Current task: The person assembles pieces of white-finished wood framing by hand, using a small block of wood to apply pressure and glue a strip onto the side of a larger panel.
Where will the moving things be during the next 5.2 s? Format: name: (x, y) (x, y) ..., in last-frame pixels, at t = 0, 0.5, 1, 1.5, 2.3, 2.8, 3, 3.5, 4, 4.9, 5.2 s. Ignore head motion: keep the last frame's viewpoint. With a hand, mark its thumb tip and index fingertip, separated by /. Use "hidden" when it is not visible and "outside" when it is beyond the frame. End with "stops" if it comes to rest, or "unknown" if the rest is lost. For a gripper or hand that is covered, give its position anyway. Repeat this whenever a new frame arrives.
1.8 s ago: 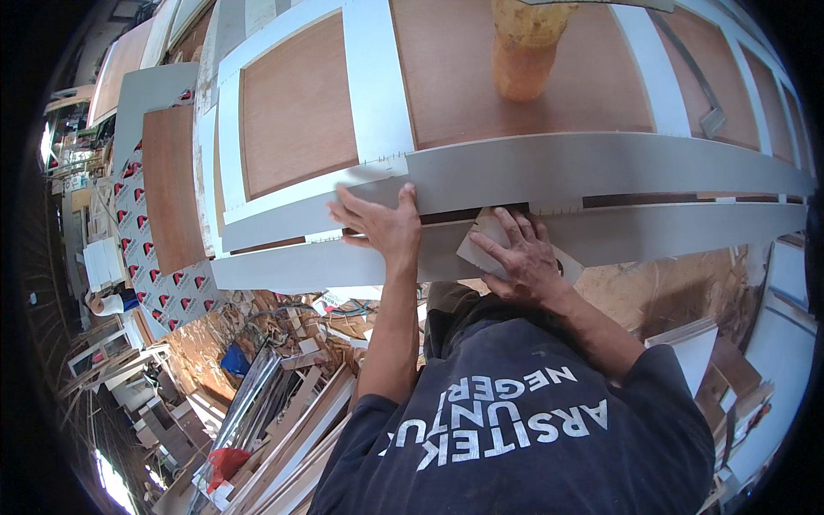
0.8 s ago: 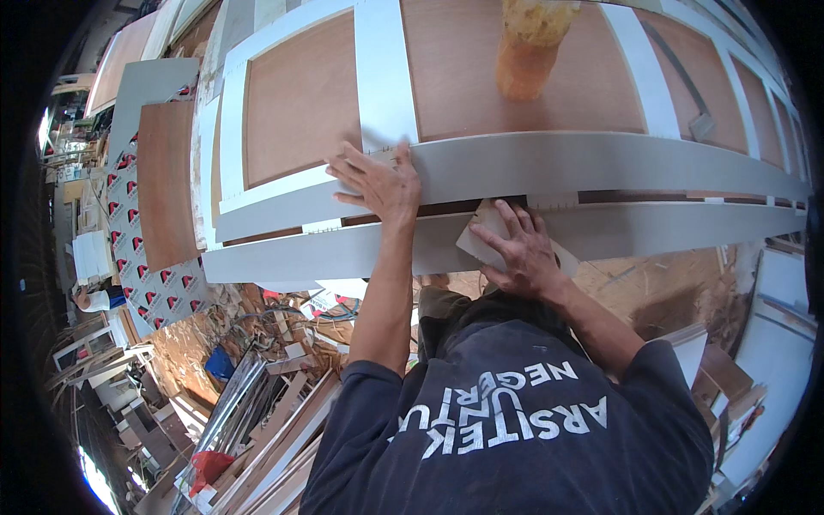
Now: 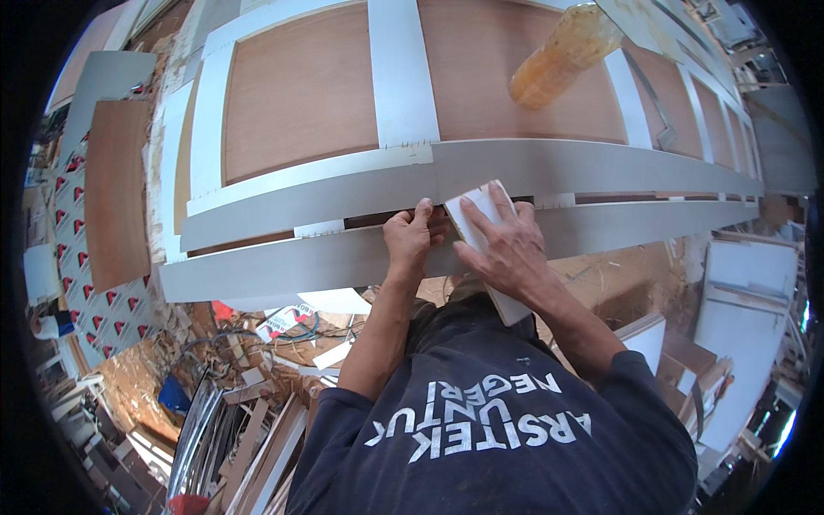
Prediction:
small white-faced wooden block with a round hole: (494, 251) (484, 234) (488, 252) (451, 200) (220, 213) (280, 277) (243, 279) (233, 285) (191, 256) (274, 325) (307, 300)
left hand: (427, 197)/(435, 209) (439, 193)/(449, 213) (438, 196)/(449, 214) (359, 239)/(377, 230) (271, 302)/(286, 286) (268, 310)/(275, 270) (275, 307)/(280, 265) (261, 302)/(276, 263) (260, 304)/(278, 264) (243, 349)/(245, 299) (254, 319)/(289, 260)
right hand: (465, 247)/(466, 201) (455, 214)/(467, 169) (457, 229)/(469, 186) (437, 227)/(399, 208) (219, 237)/(196, 224) (287, 294)/(262, 276) (246, 295)/(226, 279) (236, 297)/(211, 287) (185, 280)/(174, 260) (197, 228)/(164, 269) (466, 175)/(295, 199)

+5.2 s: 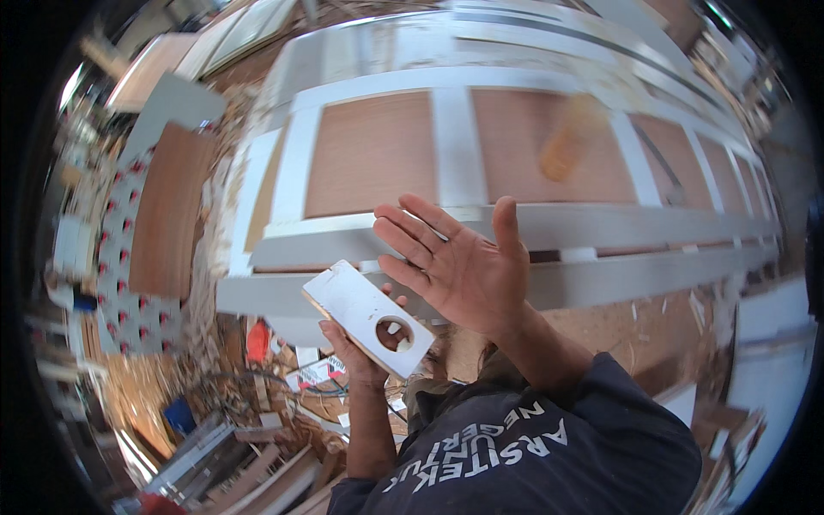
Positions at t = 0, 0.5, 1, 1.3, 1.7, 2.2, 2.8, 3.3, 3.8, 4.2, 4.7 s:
small white-faced wooden block with a round hole: (368, 318) (494, 293) (614, 284) (671, 272) (718, 271) (750, 260) (768, 248) (762, 221) (757, 241) (770, 232) (769, 228)
left hand: (318, 322)/(357, 285) (484, 305)/(498, 280) (608, 289)/(624, 282) (665, 279)/(677, 272) (716, 277)/(721, 274) (749, 263)/(751, 260) (769, 249)/(769, 247) (762, 230)/(764, 224) (759, 243)/(758, 237) (771, 227)/(766, 224) (777, 247)/(767, 233)
right hand: (508, 195)/(402, 201) (623, 300)/(611, 280) (514, 441)/(506, 444) (560, 420)/(552, 424) (632, 400)/(617, 403) (686, 391)/(672, 394) (731, 358)/(721, 362) (749, 325)/(741, 328) (771, 257)/(770, 249) (778, 233)/(776, 221) (770, 233)/(768, 225)

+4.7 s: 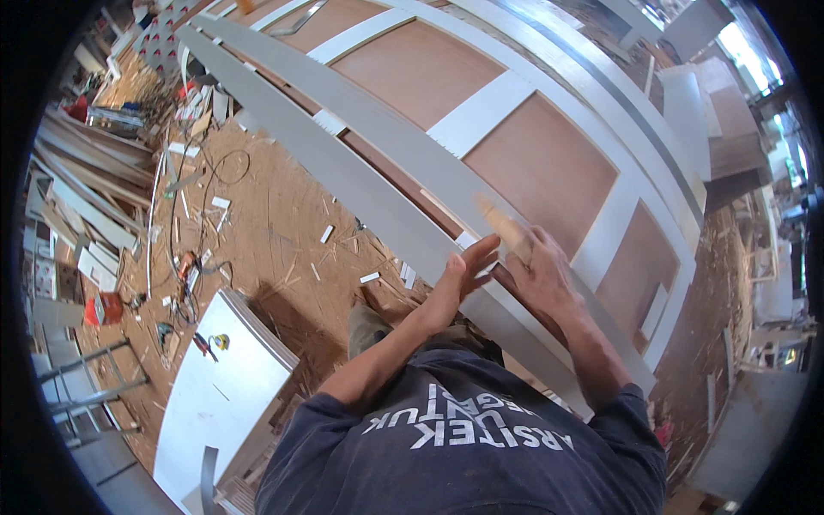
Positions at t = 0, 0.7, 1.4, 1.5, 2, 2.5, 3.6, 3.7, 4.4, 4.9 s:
small white-faced wooden block with a round hole: (512, 238) (451, 181) (293, 66) (281, 60) (237, 35) (223, 26) (186, 38) (186, 35) (190, 46) (200, 68)
left hand: (451, 250)/(489, 236) (342, 404)/(353, 415) (238, 161)/(243, 165) (241, 130)/(245, 135) (238, 86)/(232, 88) (204, 73)/(207, 79) (192, 44)/(201, 45) (191, 44)/(201, 45) (179, 76)/(184, 80) (194, 55)/(199, 48)
right hand: (511, 257)/(510, 223) (463, 193)/(430, 175) (300, 72)/(282, 66) (289, 63)/(272, 60) (243, 34)/(231, 36) (227, 25)/(219, 27) (188, 38)/(183, 39) (188, 37)/(184, 37) (188, 50)/(189, 46) (194, 69)/(207, 61)

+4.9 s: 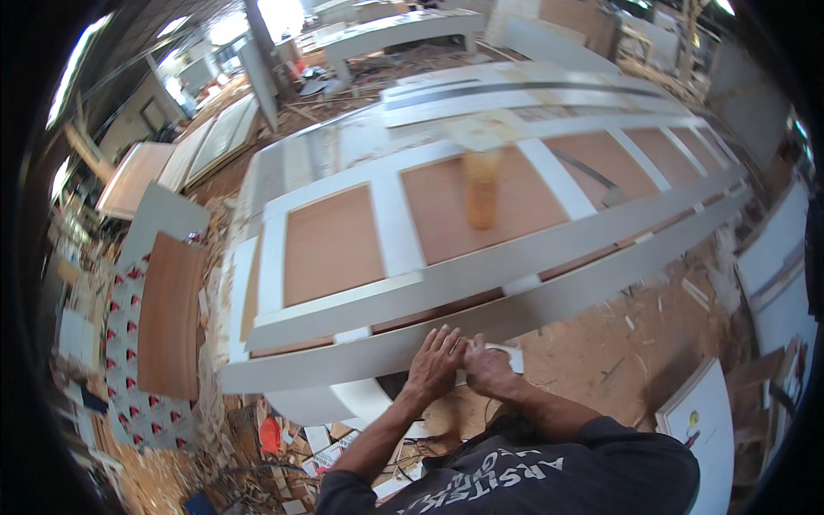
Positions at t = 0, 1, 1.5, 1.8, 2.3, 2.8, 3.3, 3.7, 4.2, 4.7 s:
small white-faced wooden block with a round hole: (492, 358) (692, 242) (735, 215) (747, 206) (755, 191) (757, 184) (752, 177) (740, 171) (722, 157) (729, 162)
left hand: (459, 361)/(463, 341) (652, 264)/(658, 256) (710, 225)/(713, 223) (727, 216)/(729, 212) (738, 201)/(739, 197) (746, 195)/(747, 191) (746, 196)/(745, 184) (737, 283)/(731, 289) (735, 303)/(731, 313) (723, 314)/(719, 322)
right hand: (476, 374)/(476, 345) (655, 277)/(656, 273) (709, 237)/(709, 239) (726, 224)/(725, 226) (740, 207)/(739, 207) (748, 201)/(747, 196) (746, 188)/(743, 182) (732, 180)/(727, 175) (704, 159)/(699, 149) (729, 253)/(724, 264)

